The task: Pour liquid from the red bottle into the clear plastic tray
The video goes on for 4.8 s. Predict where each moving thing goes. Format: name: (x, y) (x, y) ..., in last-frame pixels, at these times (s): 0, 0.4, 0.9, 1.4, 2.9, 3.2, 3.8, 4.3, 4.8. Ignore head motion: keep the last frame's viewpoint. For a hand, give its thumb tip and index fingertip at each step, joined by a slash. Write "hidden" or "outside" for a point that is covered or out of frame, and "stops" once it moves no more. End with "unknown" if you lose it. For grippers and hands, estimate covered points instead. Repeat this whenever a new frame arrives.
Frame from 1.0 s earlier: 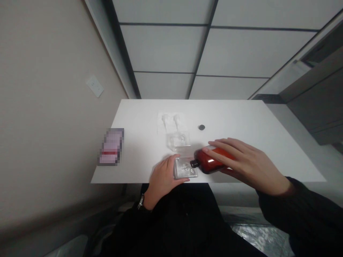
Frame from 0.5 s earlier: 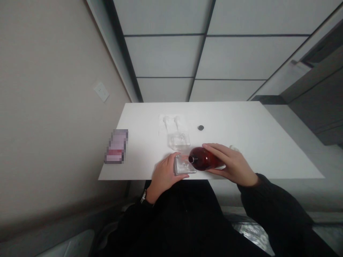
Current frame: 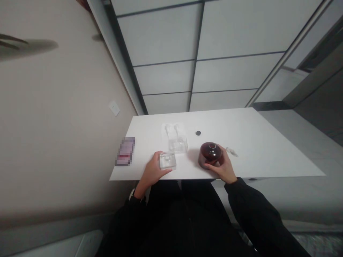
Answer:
red bottle: (211, 156) (210, 155) (211, 154) (210, 152) (204, 144) stops
clear square plastic container: (168, 161) (163, 149) (168, 144) (172, 151) (175, 154) stops
clear square plastic container: (178, 146) (178, 146) (180, 145) (184, 151) (188, 153) stops
left hand: (170, 170)/(164, 154) (166, 156)/(160, 140) (175, 152)/(171, 130) (180, 158)/(177, 138) (183, 163)/(179, 140) stops
right hand: (203, 163)/(212, 145) (203, 162)/(213, 144) (204, 161)/(214, 144) (204, 159)/(213, 143) (209, 144)/(197, 137) (209, 144)/(197, 137) (210, 143)/(197, 138) stops

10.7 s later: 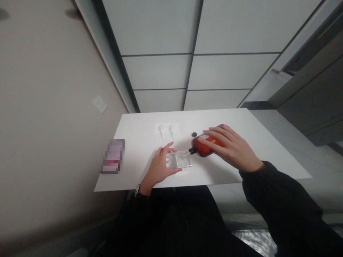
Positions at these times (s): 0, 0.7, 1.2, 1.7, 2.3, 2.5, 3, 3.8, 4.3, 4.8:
red bottle: (208, 143) (208, 143) (209, 142) (208, 142) (208, 142) (207, 142) (207, 142) (205, 143) (202, 143) (200, 146)
right hand: (214, 143)/(198, 139) (214, 143)/(198, 139) (214, 142)/(198, 139) (215, 141)/(197, 139) (215, 141)/(195, 139) (215, 142)/(194, 139) (215, 142)/(193, 140) (212, 142)/(191, 142) (210, 143)/(187, 143) (207, 145)/(186, 146)

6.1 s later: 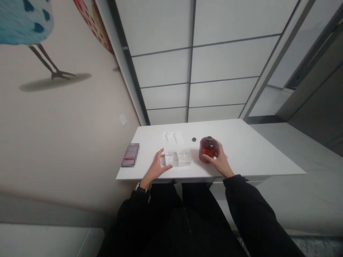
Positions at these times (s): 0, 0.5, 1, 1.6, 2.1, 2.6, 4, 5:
red bottle: (208, 149) (205, 155) (205, 153) (201, 153) (198, 152) hidden (189, 135) (190, 136)
clear square plastic container: (170, 158) (171, 160) (171, 160) (171, 160) (172, 156) (170, 149) (167, 144) (167, 144)
clear square plastic container: (184, 158) (184, 158) (184, 158) (184, 158) (183, 155) (179, 147) (178, 143) (178, 143)
left hand: (171, 165)/(164, 149) (177, 168)/(175, 155) (173, 157)/(169, 153) (166, 160)/(163, 153) (181, 164)/(180, 142) (176, 155)/(176, 137) (162, 132)/(163, 130) (164, 133)/(165, 132)
right hand: (202, 154)/(211, 139) (197, 159)/(202, 153) (198, 159)/(202, 149) (196, 158)/(200, 149) (193, 159)/(198, 149) unknown

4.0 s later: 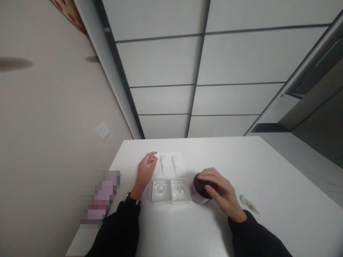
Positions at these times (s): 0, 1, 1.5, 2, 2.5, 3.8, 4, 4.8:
white pump dispenser head: (162, 161) (162, 161) (162, 161) (162, 157) (153, 173) (160, 190) stops
left hand: (155, 158)/(157, 154) (158, 160)/(160, 156) (158, 161)/(159, 156) (165, 159)/(163, 154) (157, 180)/(154, 167) (165, 193)/(153, 168) (167, 194)/(151, 168) (167, 193)/(164, 182)
right hand: (206, 185)/(198, 180) (204, 185)/(208, 173) (203, 188)/(201, 178) stops

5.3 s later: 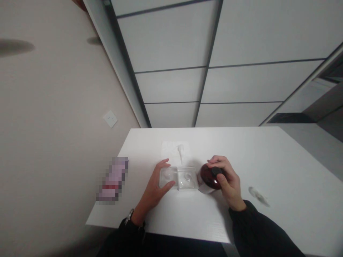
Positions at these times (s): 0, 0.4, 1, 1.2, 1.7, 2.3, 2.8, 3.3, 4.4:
white pump dispenser head: (180, 149) (180, 149) (180, 149) (180, 149) (180, 149) (180, 149) (180, 149) (184, 148) (188, 172)
left hand: (172, 181)/(170, 170) (169, 176)/(169, 171) (167, 178)/(172, 170) (171, 180)/(170, 170) (168, 179)/(171, 171) (174, 184)/(169, 164) (180, 194)/(168, 155) (182, 195)/(172, 152) (182, 191)/(170, 151)
right hand: (217, 174)/(207, 169) (217, 174)/(208, 168) (218, 174)/(208, 168) (218, 174)/(208, 168) (218, 173)/(207, 168) (245, 169)/(212, 155) (182, 150)/(176, 142) (188, 146)/(184, 145) (197, 173)/(184, 179)

